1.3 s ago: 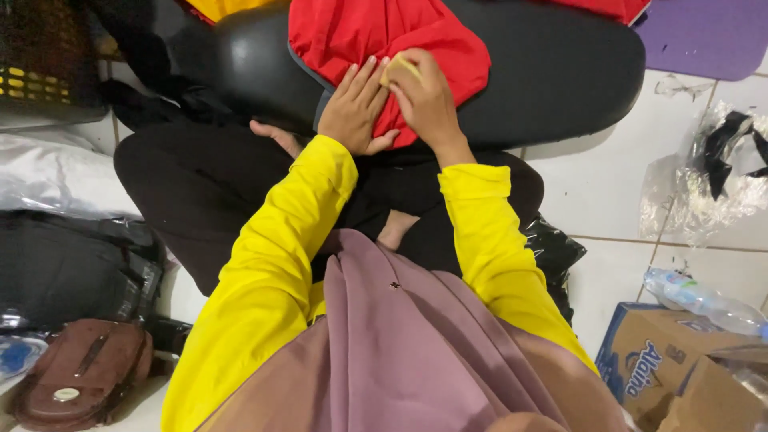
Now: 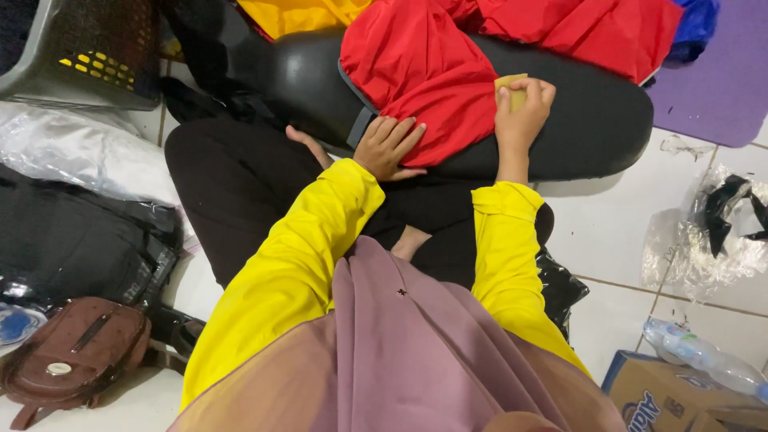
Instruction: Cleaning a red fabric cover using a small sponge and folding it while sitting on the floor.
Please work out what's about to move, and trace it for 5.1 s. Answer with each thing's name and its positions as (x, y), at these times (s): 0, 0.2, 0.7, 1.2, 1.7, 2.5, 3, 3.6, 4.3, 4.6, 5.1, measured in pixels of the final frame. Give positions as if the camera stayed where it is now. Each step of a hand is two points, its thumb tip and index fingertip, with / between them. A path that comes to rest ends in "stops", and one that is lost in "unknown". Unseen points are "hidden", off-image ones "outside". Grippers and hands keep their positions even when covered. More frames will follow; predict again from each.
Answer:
red fabric cover: (418, 79) (422, 75) (428, 72) (421, 71) (418, 79) (422, 82) (431, 90) (465, 114) (416, 92) (426, 89) (428, 99)
small yellow sponge: (511, 91) (532, 88) (548, 87) (447, 85) (491, 56) (476, 57) (538, 91) (538, 91) (538, 91) (538, 91) (469, 83)
left hand: (427, 175)/(423, 127) (414, 148)/(416, 124) (377, 90)/(368, 73) (412, 124)/(382, 71) (417, 136)/(378, 79) (418, 134)/(381, 80) (422, 75)/(384, 39) (441, 112)/(447, 102) (378, 92)/(360, 55) (441, 129)/(450, 80) (416, 96)/(424, 63)
right hand: (504, 91)/(513, 89) (532, 85)/(537, 85) (551, 82)/(554, 87) (443, 85)/(449, 78) (487, 59)/(488, 61) (477, 69)/(481, 69) (481, 89)/(485, 104) (477, 98)/(484, 80) (451, 89)/(450, 122) (462, 87)/(472, 107) (460, 86)/(489, 74)

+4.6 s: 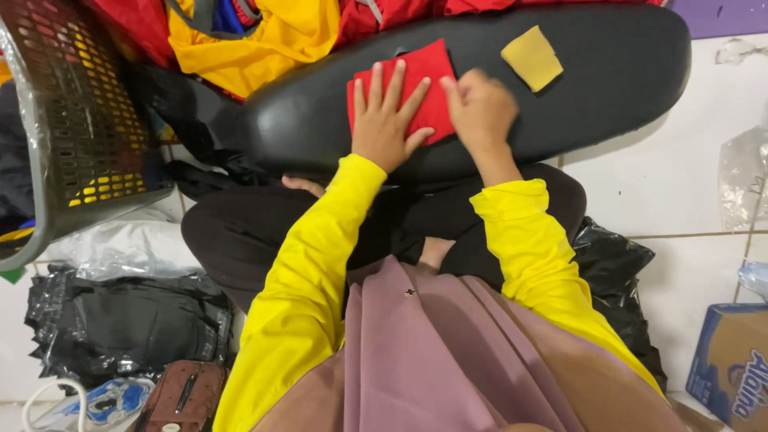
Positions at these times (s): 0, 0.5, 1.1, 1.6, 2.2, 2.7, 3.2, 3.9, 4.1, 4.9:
red fabric cover: (406, 96) (411, 106) (413, 104) (431, 102) (421, 86) (418, 96) (388, 116) (440, 160) (439, 188) (419, 221)
small yellow sponge: (532, 59) (445, 84) (426, 74) (498, 38) (529, 41) (471, 59) (488, 77) stops
clear plastic bag: hidden hidden hidden hidden hidden hidden hidden hidden (142, 243) (148, 275)
left hand: (435, 131)/(428, 79) (397, 107)/(395, 70) (394, 109)/(389, 71) (397, 117)/(401, 61) (433, 108)/(435, 108) (423, 110)/(415, 127) (436, 137)/(411, 140) (184, 241)/(173, 235) (254, 260)/(224, 240) (191, 264)/(188, 264)
right hand: (445, 79)/(463, 95) (436, 91)/(463, 67) (419, 70)/(437, 74) (501, 27)/(510, 13) (536, 19)/(539, 12) (475, 50)/(472, 39) (402, 189)/(390, 107) (438, 172)/(446, 149) (433, 197)/(442, 177) (414, 221)/(422, 201)

